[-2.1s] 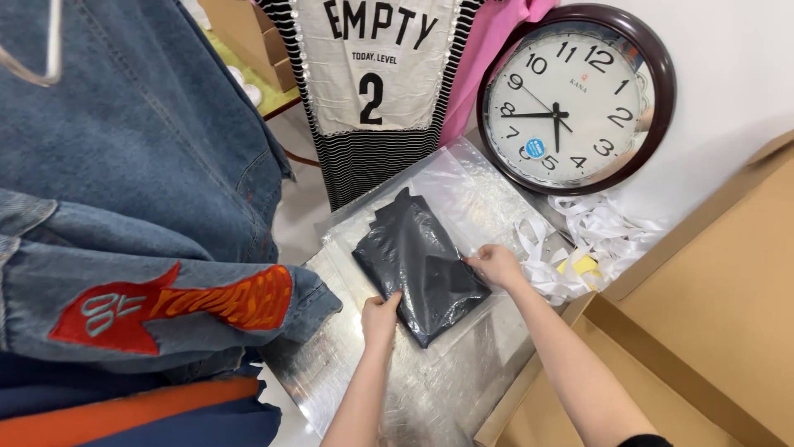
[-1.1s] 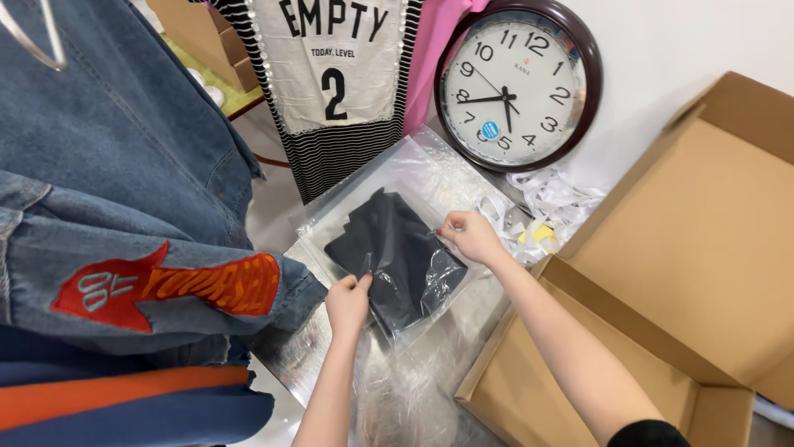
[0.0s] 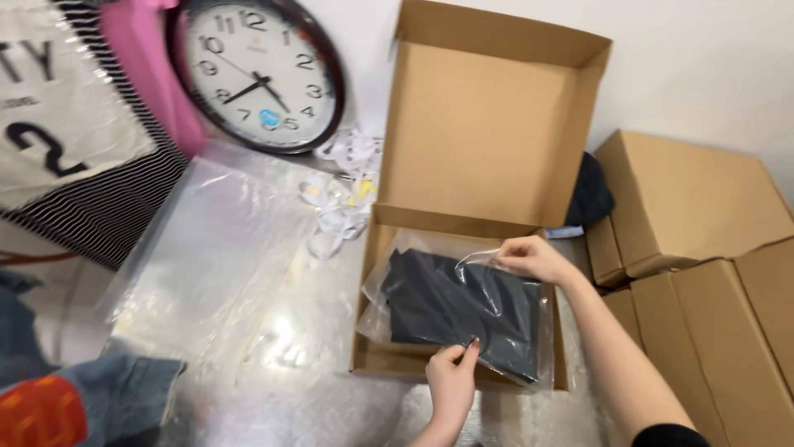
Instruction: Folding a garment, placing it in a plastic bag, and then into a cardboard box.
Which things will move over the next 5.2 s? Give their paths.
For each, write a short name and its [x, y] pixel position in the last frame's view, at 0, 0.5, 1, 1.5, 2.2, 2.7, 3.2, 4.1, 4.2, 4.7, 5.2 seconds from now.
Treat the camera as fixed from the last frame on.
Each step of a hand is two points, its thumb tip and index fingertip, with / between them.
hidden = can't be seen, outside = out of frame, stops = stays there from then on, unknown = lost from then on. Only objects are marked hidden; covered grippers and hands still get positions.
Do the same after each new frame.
brown cardboard box with hinged lid: [462, 267] [462, 267] [462, 267] [469, 246] [488, 264] [491, 308] [472, 315] [472, 307] [477, 308] [525, 315] [549, 262]
left hand: [477, 342]/[455, 373] [462, 299]/[453, 293] [451, 247]/[440, 216] [394, 144]/[384, 153] [378, 230]/[376, 216] [377, 363]/[346, 312] [369, 404]/[359, 354] [388, 397]/[369, 340] [386, 393]/[375, 335] [389, 342]/[389, 281] [399, 228]/[390, 254]
right hand: [497, 260]/[498, 266] [481, 265]/[488, 239] [507, 238]/[510, 219] [572, 158]/[568, 169] [586, 254]/[586, 251] [621, 382]/[659, 343] [601, 432]/[597, 380] [587, 408]/[587, 373] [607, 396]/[602, 368] [714, 355]/[690, 359] [722, 259]/[734, 293]

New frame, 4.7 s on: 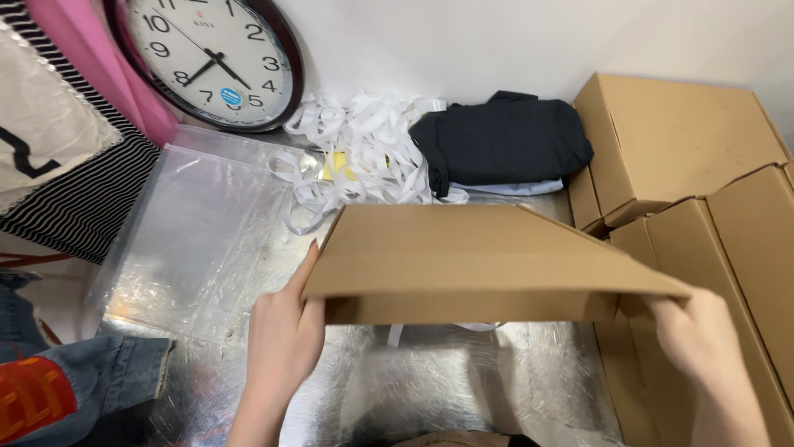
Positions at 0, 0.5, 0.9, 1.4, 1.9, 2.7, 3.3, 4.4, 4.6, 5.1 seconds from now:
brown cardboard box with hinged lid: [465, 267] [476, 212] [473, 199] [471, 193] [470, 185] [473, 186] [470, 190] [441, 264] stops
left hand: [308, 297]/[316, 242] [307, 187]/[304, 214] [314, 169]/[315, 199] [310, 156]/[316, 190] [307, 149]/[308, 185] [324, 155]/[324, 134] [343, 181]/[313, 131] [431, 306]/[420, 270] [424, 257]/[419, 227] [387, 266]/[369, 238]
right hand: [650, 290]/[631, 297] [650, 192]/[665, 227] [648, 181]/[656, 208] [647, 171]/[677, 184] [639, 166]/[650, 193] [634, 161]/[637, 127] [593, 185]/[637, 136] [438, 301]/[446, 268] [431, 249]/[443, 221] [478, 267]/[494, 240]

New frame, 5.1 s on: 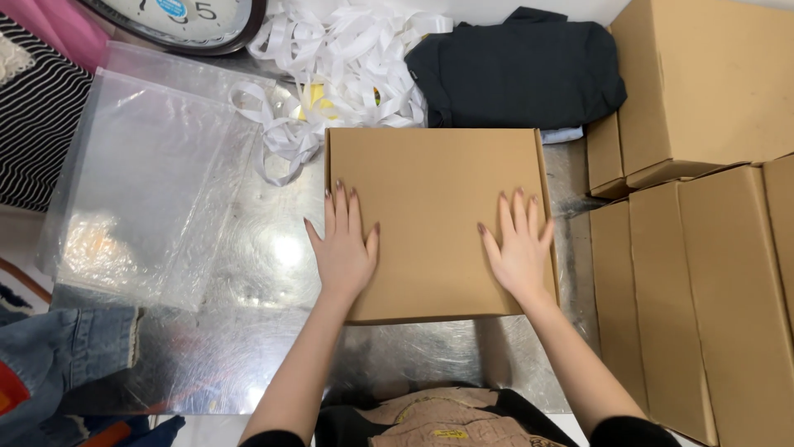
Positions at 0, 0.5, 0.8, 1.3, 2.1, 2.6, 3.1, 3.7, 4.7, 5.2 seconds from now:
brown cardboard box with hinged lid: [438, 223] [437, 238] [443, 244] [472, 288] outside outside outside outside outside hidden
left hand: [375, 226]/[354, 192] [356, 272]/[314, 248] [355, 289]/[326, 258] [355, 345]/[323, 288] outside outside outside outside unknown
right hand: [480, 227]/[501, 196] [515, 262]/[553, 233] [543, 269]/[545, 255] [602, 322]/[590, 277] outside outside outside outside outside outside

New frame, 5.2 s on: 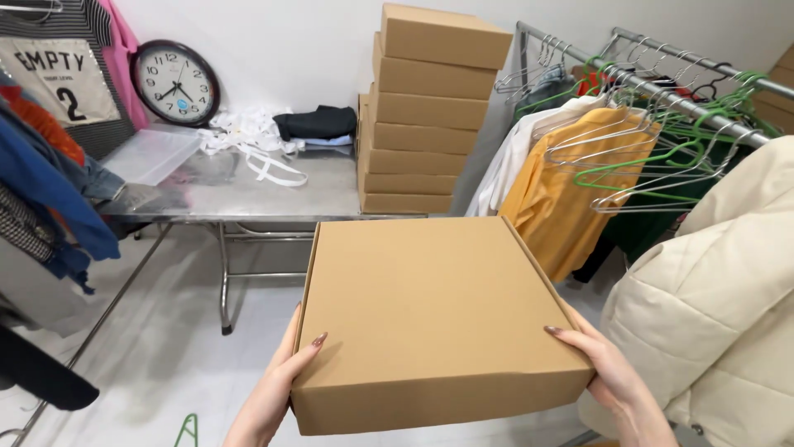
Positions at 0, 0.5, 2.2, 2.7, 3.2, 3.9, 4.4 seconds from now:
brown cardboard box with hinged lid: [432, 317] [481, 164] outside outside [467, 1] outside outside
left hand: [321, 336]/[309, 297] [379, 174]/[370, 141] outside outside outside outside outside
right hand: [553, 332]/[547, 303] [617, 197]/[603, 174] outside unknown

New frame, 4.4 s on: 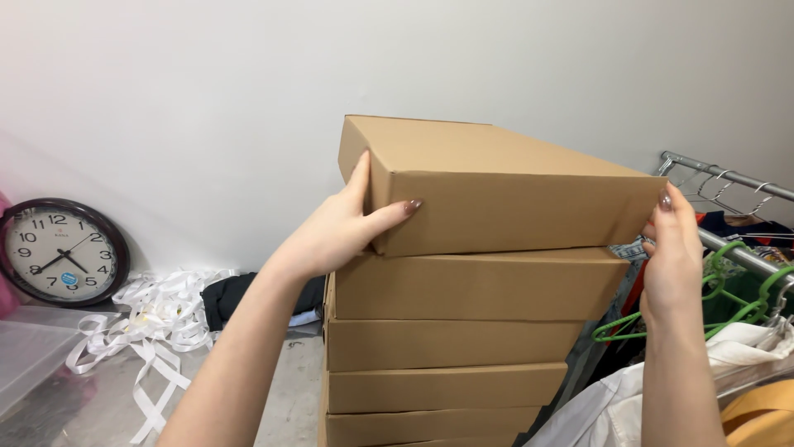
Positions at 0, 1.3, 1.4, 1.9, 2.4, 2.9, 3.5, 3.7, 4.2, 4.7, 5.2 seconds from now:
brown cardboard box with hinged lid: [496, 186] [498, 190] [496, 190] [480, 191] [462, 206] [547, 303] hidden hidden hidden hidden hidden
left hand: [413, 205]/[382, 143] [383, 198]/[364, 151] [380, 200]/[358, 152] [389, 205]/[358, 143] [370, 225]/[333, 159] outside/[338, 433] outside unknown
right hand: [669, 198]/[663, 183] [634, 226]/[649, 190] [631, 227]/[647, 189] [608, 213]/[660, 176] [608, 226]/[668, 190] outside outside unknown

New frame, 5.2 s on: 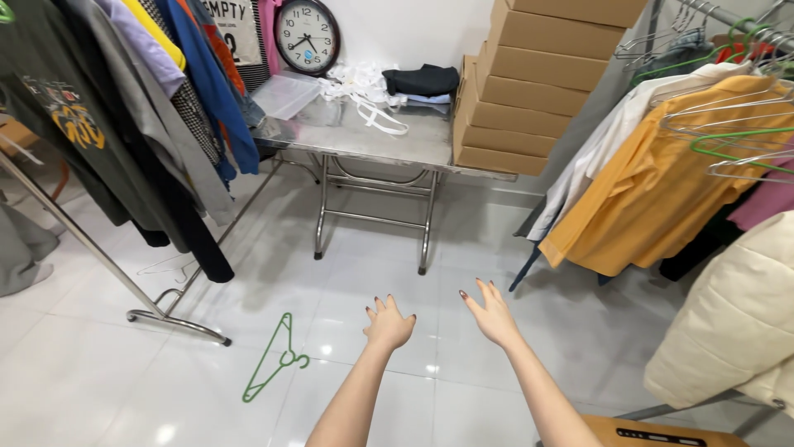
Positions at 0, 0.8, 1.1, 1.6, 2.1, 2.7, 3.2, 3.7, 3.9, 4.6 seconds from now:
left hand: [413, 316]/[388, 299] [302, 284]/[289, 266] [309, 258]/[296, 241] [327, 200]/[317, 181] [346, 145]/[337, 131] [363, 123]/[354, 115] [346, 107]/[338, 100] [320, 95]/[311, 85] [311, 91]/[299, 84] [305, 85]/[297, 80]
right hand: [462, 291]/[476, 281] [316, 271]/[341, 258] [325, 244]/[346, 233] [341, 188]/[357, 175] [360, 137]/[373, 131] [386, 119]/[395, 113] [373, 106]/[387, 95] [363, 102]/[367, 101] [359, 93]/[358, 98] [356, 48]/[365, 44]

